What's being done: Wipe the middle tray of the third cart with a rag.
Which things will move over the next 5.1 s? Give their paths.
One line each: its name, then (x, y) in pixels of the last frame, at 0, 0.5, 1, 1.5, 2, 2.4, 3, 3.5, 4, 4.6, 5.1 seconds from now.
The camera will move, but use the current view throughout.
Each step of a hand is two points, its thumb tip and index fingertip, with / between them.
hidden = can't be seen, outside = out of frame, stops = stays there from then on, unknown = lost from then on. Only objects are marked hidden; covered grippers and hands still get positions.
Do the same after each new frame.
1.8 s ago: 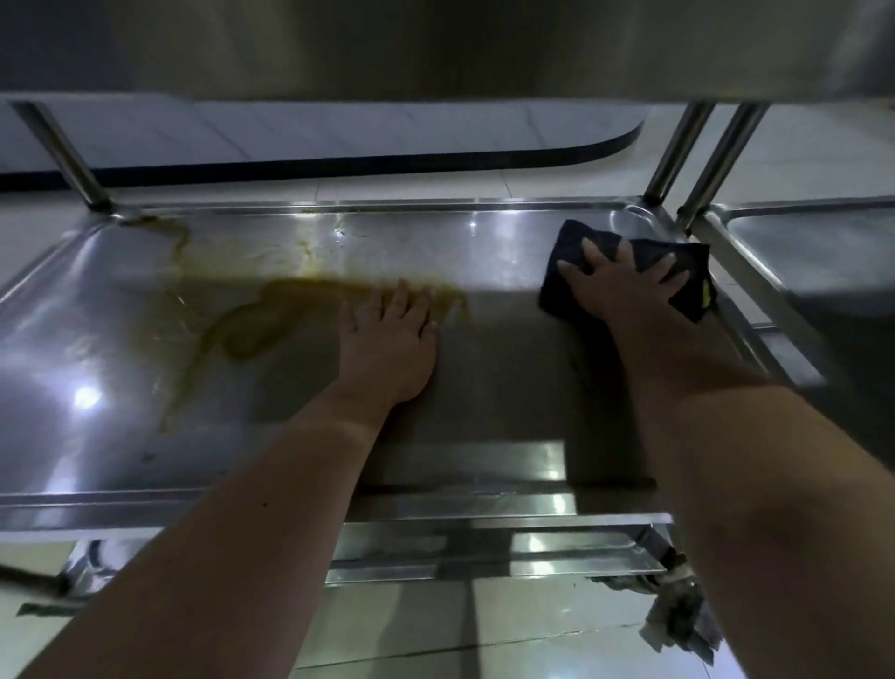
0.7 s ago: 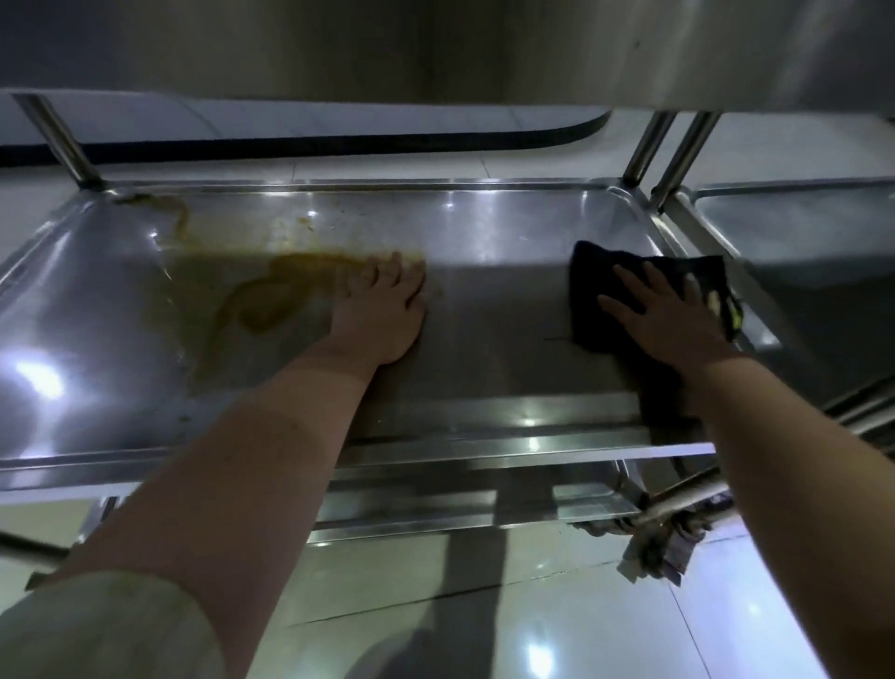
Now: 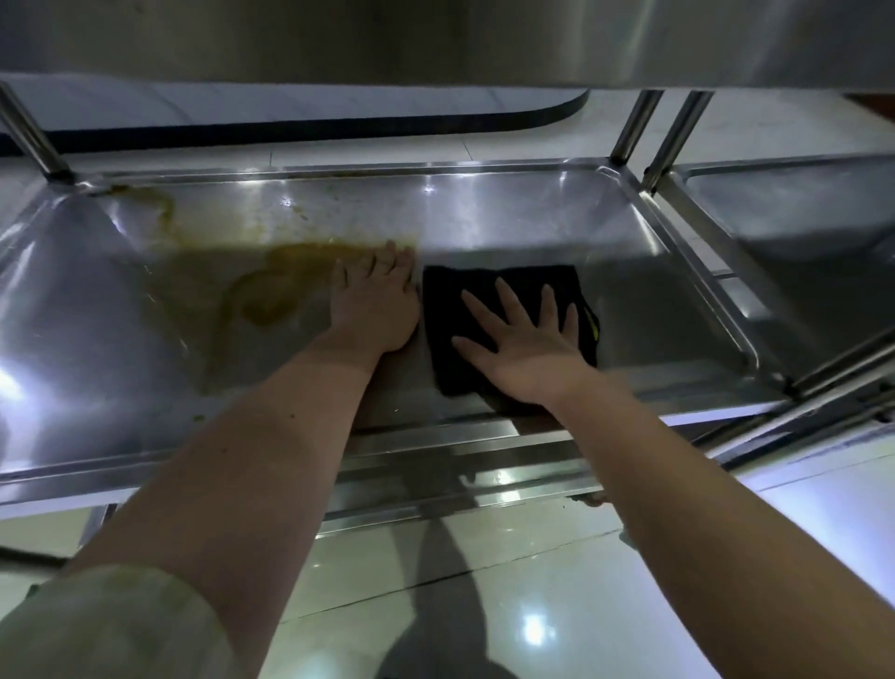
black rag with yellow underside: (509, 330) (479, 233) (538, 355) (535, 235) (599, 283) (617, 244) (610, 219) (618, 344) (436, 361) (373, 331) (379, 278)
left hand: (409, 278)/(404, 245) (415, 280)/(405, 243) (419, 277)/(411, 244) (453, 291)/(428, 247) (480, 279)/(438, 240) (479, 277)/(437, 239) (479, 279)/(439, 240) (474, 276)/(442, 237) (395, 300)/(384, 267) (439, 320)/(405, 268) (436, 277)/(414, 233)
right hand: (455, 339)/(466, 292) (425, 234)/(442, 205) (495, 381)/(491, 322) (485, 243)/(498, 213) (557, 284)/(562, 239) (579, 249)/(581, 218) (557, 220)/(575, 196) (563, 358)/(573, 304) (447, 310)/(457, 274) (465, 282)/(469, 249) (470, 276)/(471, 245)

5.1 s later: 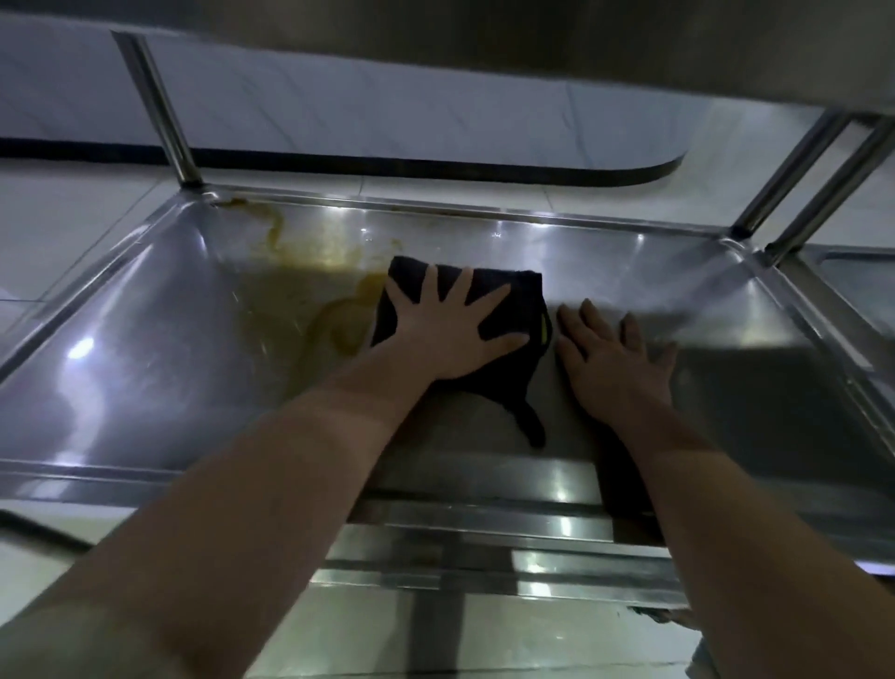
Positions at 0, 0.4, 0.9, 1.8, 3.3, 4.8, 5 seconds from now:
black rag with yellow underside: (460, 326) (421, 350) (401, 361) (329, 284) (159, 434) (191, 292) (190, 284)
left hand: (525, 336)/(504, 284) (488, 354)/(467, 293) (461, 379)/(454, 313) (385, 290)/(373, 245) (218, 459)/(233, 368) (235, 306)/(238, 251) (242, 300)/(237, 249)
right hand: (561, 339)/(564, 305) (559, 342)/(565, 306) (553, 344)/(566, 305) (427, 329)/(437, 290) (377, 330)/(396, 287) (310, 343)/(325, 303) (313, 339)/(328, 300)

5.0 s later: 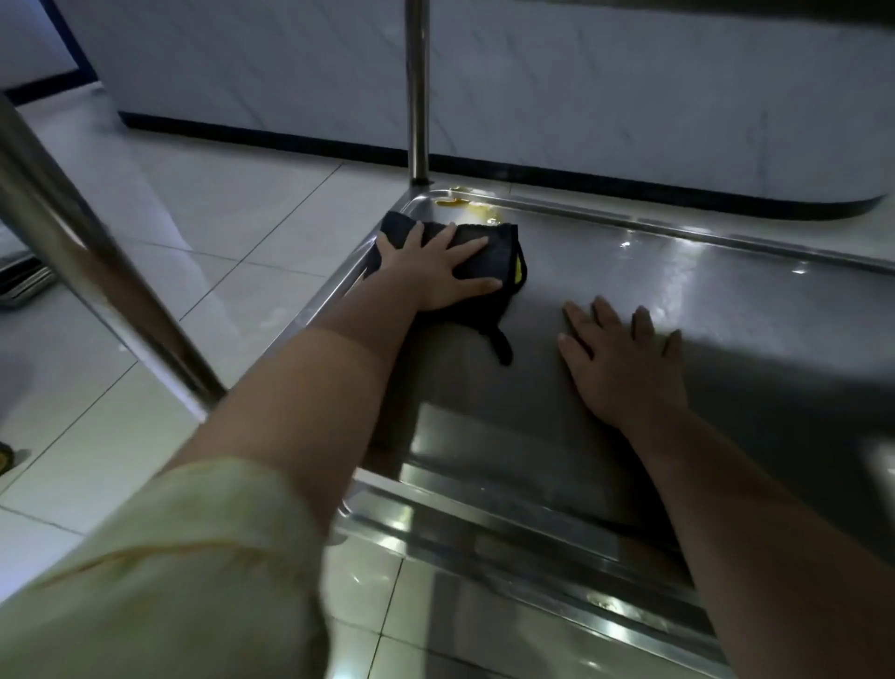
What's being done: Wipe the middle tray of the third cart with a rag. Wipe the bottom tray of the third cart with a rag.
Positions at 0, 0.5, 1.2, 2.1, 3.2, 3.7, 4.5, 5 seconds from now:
black rag with yellow underside: (446, 266) (404, 422) (331, 439) (535, 439) (881, 554) outside outside outside
left hand: (495, 287)/(486, 239) (468, 453)/(456, 361) (386, 470)/(377, 375) (620, 486)/(579, 380) outside/(887, 473) outside/(883, 418) outside (765, 612)/(766, 567)
right hand: (563, 336)/(571, 299) (556, 345)/(564, 311) (770, 479)/(757, 421) (868, 507)/(870, 448) outside outside outside (841, 661)/(845, 607)

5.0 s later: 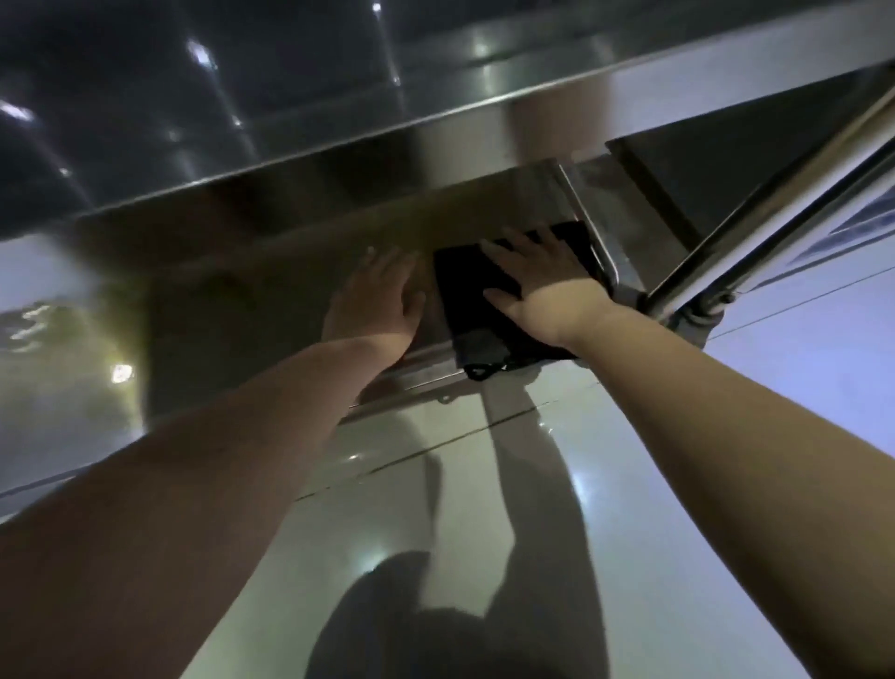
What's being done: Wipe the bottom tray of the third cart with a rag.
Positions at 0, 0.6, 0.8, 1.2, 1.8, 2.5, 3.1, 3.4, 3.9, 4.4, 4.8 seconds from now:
black rag with yellow underside: (520, 297) (491, 216) (482, 212) (465, 277) (466, 321) (499, 185) (468, 192) (501, 192) (341, 245) (413, 207) (414, 202)
left hand: (419, 292)/(413, 249) (370, 293)/(363, 252) (369, 292)/(360, 252) (369, 294)/(360, 252) (342, 286)/(328, 246) (345, 285)/(328, 246) (342, 286)/(320, 249) (265, 293)/(256, 257) (255, 299)/(241, 260) (257, 296)/(243, 258) (257, 304)/(238, 266)
right hand: (489, 291)/(489, 239) (433, 236)/(442, 187) (425, 237)/(435, 191) (419, 293)/(412, 251) (429, 351)/(413, 304) (454, 200)/(455, 161) (424, 206)/(425, 167) (457, 204)/(459, 165) (308, 267)/(300, 227) (365, 216)/(369, 177) (366, 215)/(374, 176)

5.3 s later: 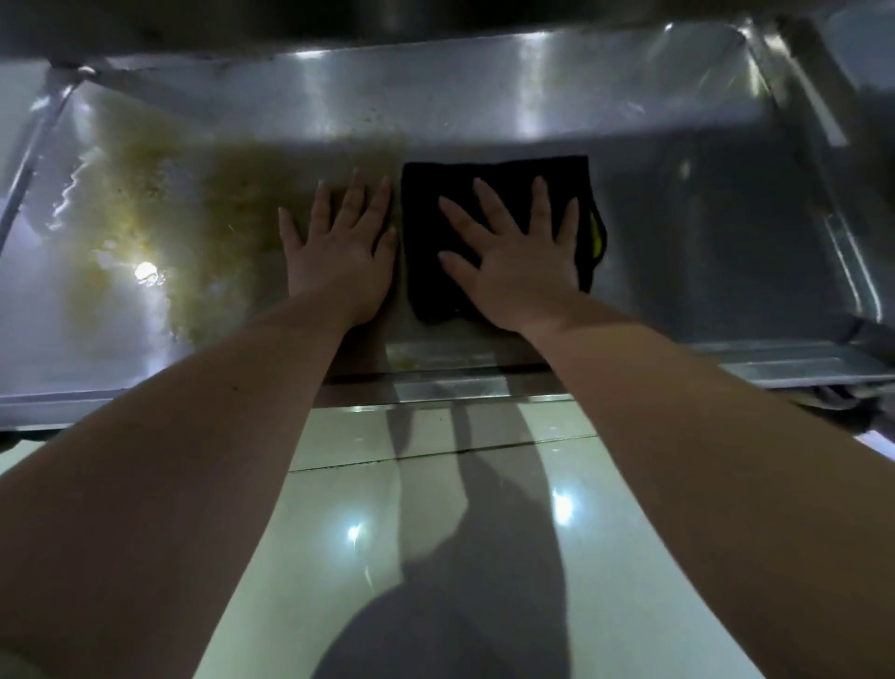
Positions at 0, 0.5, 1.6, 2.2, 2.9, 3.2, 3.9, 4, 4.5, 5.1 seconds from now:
black rag with yellow underside: (499, 239) (519, 291) (459, 310) (409, 322) (363, 314) (227, 312) (165, 334) (162, 333) (61, 321) (18, 341)
left hand: (387, 225)/(380, 174) (389, 227)/(385, 178) (504, 321)/(499, 252) (477, 359)/(474, 288) (427, 354)/(406, 267) (287, 317)/(266, 249) (247, 327)/(218, 255) (241, 328)/(214, 257) (132, 321)/(105, 263) (82, 343)/(67, 281)
right hand: (443, 253)/(446, 197) (454, 310)/(461, 245) (538, 253)/(553, 207) (509, 298)/(512, 235) (469, 290)/(466, 236) (445, 302)/(456, 238) (406, 307)/(413, 237) (326, 316)/(320, 249) (304, 313)/(309, 254) (289, 333)/(269, 285)

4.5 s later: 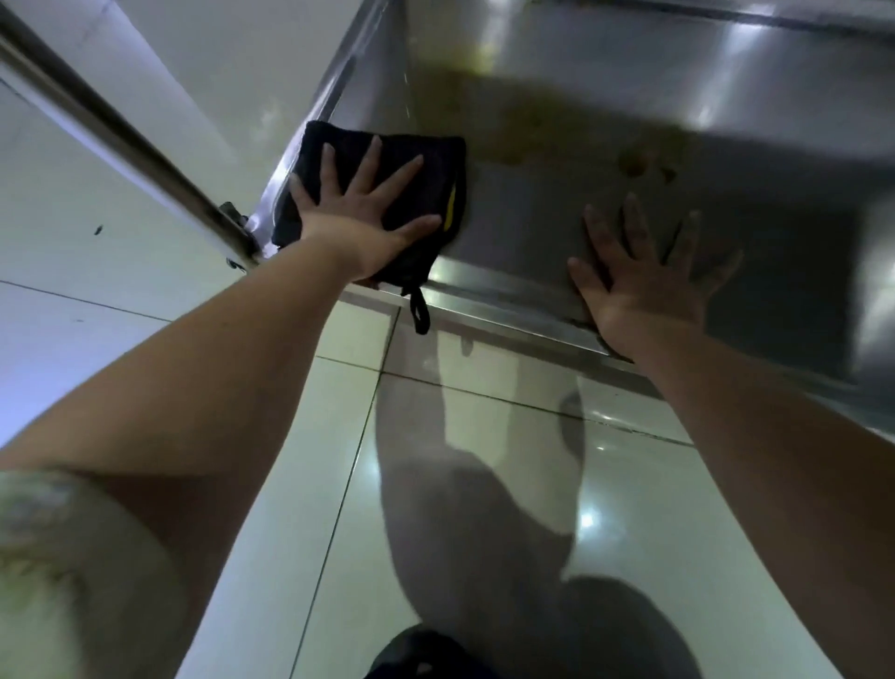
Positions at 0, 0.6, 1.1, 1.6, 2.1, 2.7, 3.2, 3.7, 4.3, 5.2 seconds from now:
black rag with yellow underside: (373, 202) (344, 208) (406, 196) (409, 235) (415, 122) (444, 133) (409, 138) (609, 151) (668, 158) (700, 172)
left hand: (433, 219)/(412, 162) (394, 225)/(379, 168) (472, 211)/(455, 148) (462, 273)/(461, 205) (483, 134)/(463, 85) (511, 153)/(495, 94) (472, 153)/(451, 101) (675, 182)/(658, 117) (744, 192)/(725, 127) (796, 203)/(766, 137)
right hand: (574, 258)/(593, 205) (559, 272)/(549, 223) (553, 279)/(544, 225) (560, 264)/(574, 202) (562, 263)/(574, 203) (557, 264)/(568, 205) (684, 277)/(707, 215) (681, 281)/(709, 219) (686, 281)/(726, 217) (816, 331)/(837, 263)

